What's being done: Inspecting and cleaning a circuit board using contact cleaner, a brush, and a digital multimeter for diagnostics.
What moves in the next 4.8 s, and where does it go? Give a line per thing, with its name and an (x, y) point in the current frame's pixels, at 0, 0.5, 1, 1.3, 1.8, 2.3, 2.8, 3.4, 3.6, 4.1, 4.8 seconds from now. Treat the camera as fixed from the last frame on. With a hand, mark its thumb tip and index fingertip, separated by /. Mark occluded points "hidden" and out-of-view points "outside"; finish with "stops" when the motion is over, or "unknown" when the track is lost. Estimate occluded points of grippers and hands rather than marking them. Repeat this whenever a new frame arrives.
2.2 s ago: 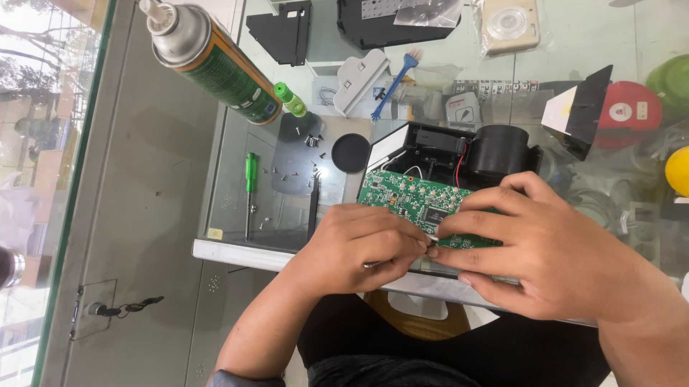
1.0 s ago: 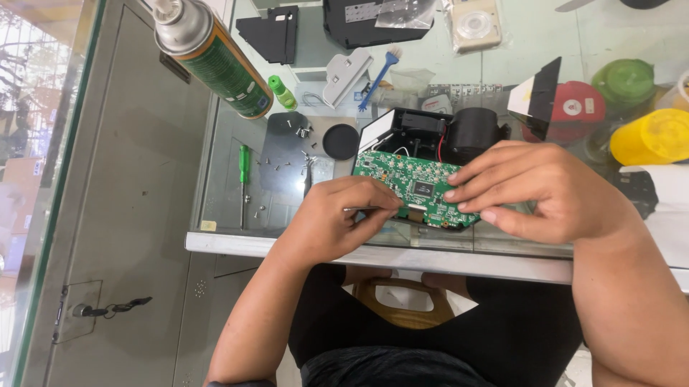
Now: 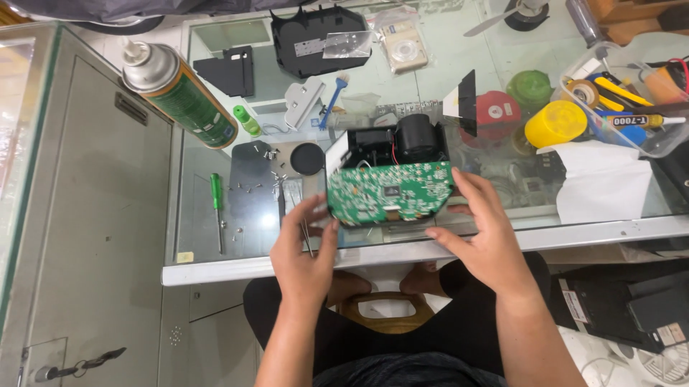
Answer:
green and orange spray can: (183, 97) (183, 97) (183, 97) (183, 97) (183, 97) (183, 97) (183, 97) (183, 97) (183, 99) (134, 177) (364, 310)
metal tweezers: (307, 236) (308, 229) (307, 231) (254, 198) (278, 191) (246, 190) (243, 180) (240, 171) stops
open black device with green circuit board: (390, 172) (393, 183) stops
left hand: (332, 223)/(313, 198) (336, 219)/(318, 199) (332, 223)/(315, 195) (251, 219)/(222, 186) (307, 208)/(295, 206) (231, 207)/(235, 197) (230, 172)/(229, 187) (201, 108)/(63, 80) (206, 95)/(89, 46) (42, 172)/outside (300, 308)/(301, 235)
right hand: (430, 232)/(456, 170) (431, 237)/(444, 197) (444, 244)/(474, 185) (470, 228)/(491, 173) (469, 227)/(476, 180) (472, 226)/(477, 181) (472, 226)/(474, 184) (475, 224)/(471, 182) (477, 223)/(472, 183) (475, 220)/(469, 181) (426, 377)/(376, 287)

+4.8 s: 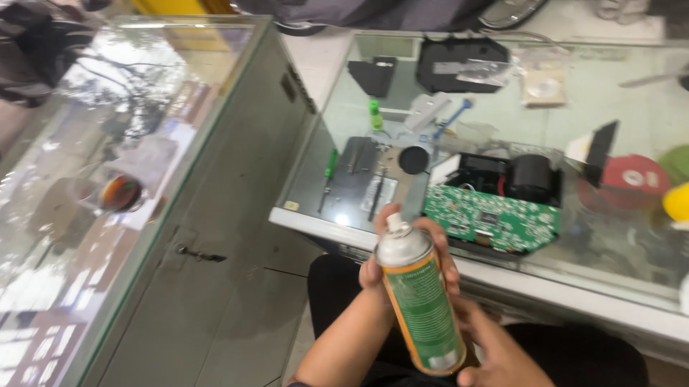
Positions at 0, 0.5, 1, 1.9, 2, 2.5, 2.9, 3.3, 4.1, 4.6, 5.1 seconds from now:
green and orange spray can: (422, 299) (398, 294) (388, 275) (412, 270) (398, 265) (301, 148) (314, 82) (332, 78) stops
small blue brush: (453, 118) (453, 118) (453, 118) (453, 118) (453, 118) (453, 118) (453, 118) (453, 118) (481, 90) (479, 74) (508, 175)
left hand: (375, 264)/(396, 206) (417, 296)/(407, 228) (425, 272)/(432, 209) (451, 266)/(456, 202) (433, 259)/(435, 195) (324, 133)/(250, 72) (333, 70)/(286, 39) (342, 80)/(293, 40) (467, 98)/(460, 101) (470, 101)/(475, 94) (513, 181)/(518, 181)
right hand: (463, 379)/(438, 291) (430, 352)/(416, 312) (539, 277)/(587, 219) (540, 271)/(576, 221) (540, 270)/(576, 223) (538, 269)/(571, 223) (537, 264)/(567, 222) (575, 263)/(570, 221) (596, 263)/(588, 222) (579, 174)/(570, 151) (520, 191)/(506, 134)

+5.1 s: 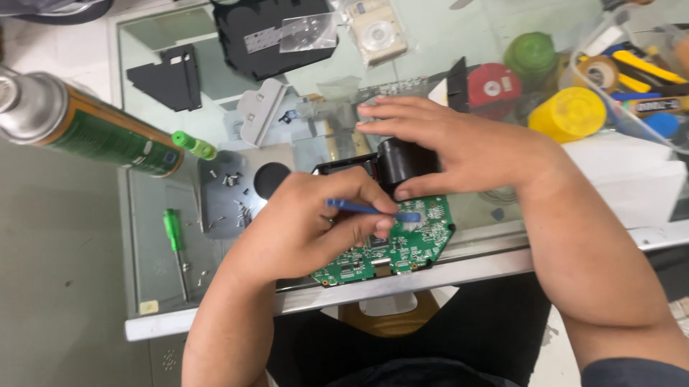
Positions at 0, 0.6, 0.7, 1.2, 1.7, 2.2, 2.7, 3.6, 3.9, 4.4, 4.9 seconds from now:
small blue brush: (375, 212) (405, 228) (387, 202) (418, 238) (403, 259) (415, 263) (416, 214) (438, 184) (398, 194) (296, 255) (235, 281)
left hand: (383, 218)/(389, 213) (415, 229)/(414, 229) (396, 207)/(384, 205) (417, 240)/(425, 244) (416, 260)/(426, 261) (430, 265)/(433, 262) (425, 208)/(423, 223) (439, 180)/(430, 194) (395, 188)/(404, 190) (307, 252)/(305, 263) (228, 275)/(259, 270)
right hand: (399, 198)/(358, 128) (403, 213)/(357, 139) (402, 216)/(356, 143) (406, 213)/(357, 146) (402, 217)/(357, 146) (401, 217)/(359, 149) (408, 161)/(373, 125) (416, 160)/(384, 145) (421, 169)/(379, 134) (425, 215)/(376, 133) (426, 176)/(385, 116)

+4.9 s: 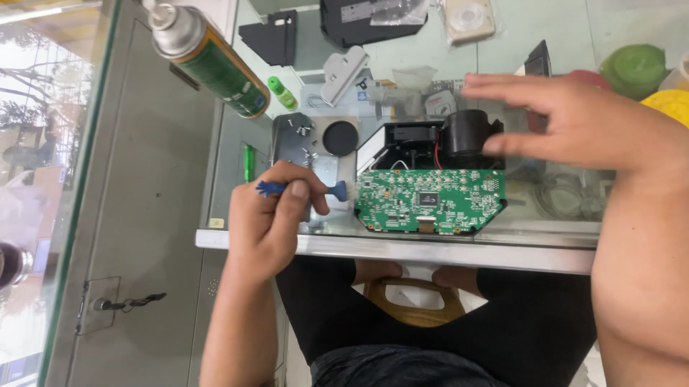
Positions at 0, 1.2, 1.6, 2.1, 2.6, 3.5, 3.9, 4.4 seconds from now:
small blue brush: (305, 189) (376, 170) (347, 161) (342, 218) (370, 223) (356, 153) (385, 162) (407, 178)
left hand: (301, 183)/(323, 191) (389, 178)/(378, 167) (347, 161)/(343, 165) (349, 224)/(345, 224) (382, 228)/(373, 224) (356, 158)/(352, 163) (392, 168)/(389, 161) (408, 181)/(400, 184)
right hand: (489, 148)/(460, 88) (459, 232)/(454, 223) (461, 230)/(454, 221) (458, 230)/(455, 223) (457, 227)/(451, 224) (452, 249)/(453, 224) stops

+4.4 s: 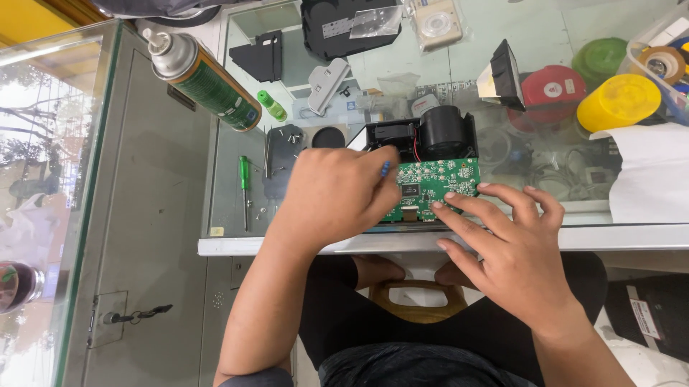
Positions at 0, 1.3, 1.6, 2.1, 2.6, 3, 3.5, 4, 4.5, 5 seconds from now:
small blue brush: (385, 170) (375, 156) (488, 147) (428, 210) (417, 199) (405, 204) (357, 208) (315, 204) (354, 176) (357, 225)
left hand: (387, 172)/(380, 176) (378, 156)/(370, 162) (490, 157)/(463, 166) (443, 213)/(436, 209) (421, 208)/(414, 209) (417, 207)/(415, 205) (365, 209)/(366, 208) (324, 208)/(324, 209) (333, 219)/(359, 190) (363, 237)/(367, 226)
right hand: (439, 237)/(436, 209) (443, 238)/(440, 210) (445, 251)/(440, 210) (465, 222)/(469, 179) (462, 229)/(469, 183) (445, 240)/(450, 196) (445, 234)/(450, 200) (442, 233)/(449, 197) (428, 241)/(423, 206) (429, 243)/(423, 208)

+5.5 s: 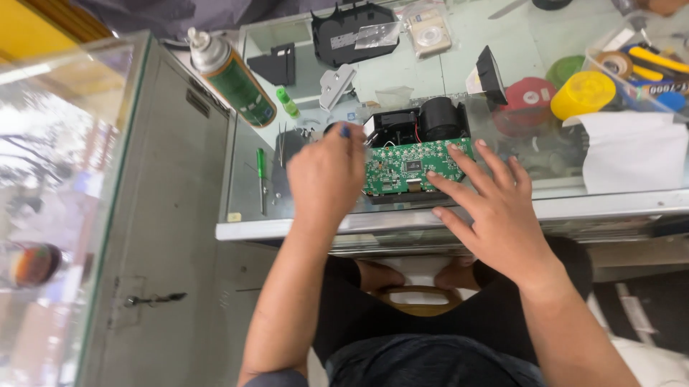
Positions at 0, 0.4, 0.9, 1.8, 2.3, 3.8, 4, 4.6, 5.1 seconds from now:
small blue brush: (346, 132) (357, 168) (319, 167) (371, 181) (344, 168) (453, 112) (448, 112) (376, 133) (313, 144)
left hand: (358, 131)/(354, 148) (353, 158)/(367, 172) (316, 167)/(324, 150) (377, 178)/(384, 179) (347, 163)/(359, 164) (462, 116)/(462, 123) (460, 117)/(461, 123) (377, 134)/(377, 139) (321, 151)/(322, 156)
right hand: (436, 210)/(431, 178) (436, 209)/(432, 176) (445, 210)/(438, 171) (418, 192)/(421, 180) (421, 193)/(422, 182) (429, 212)/(422, 184) stops

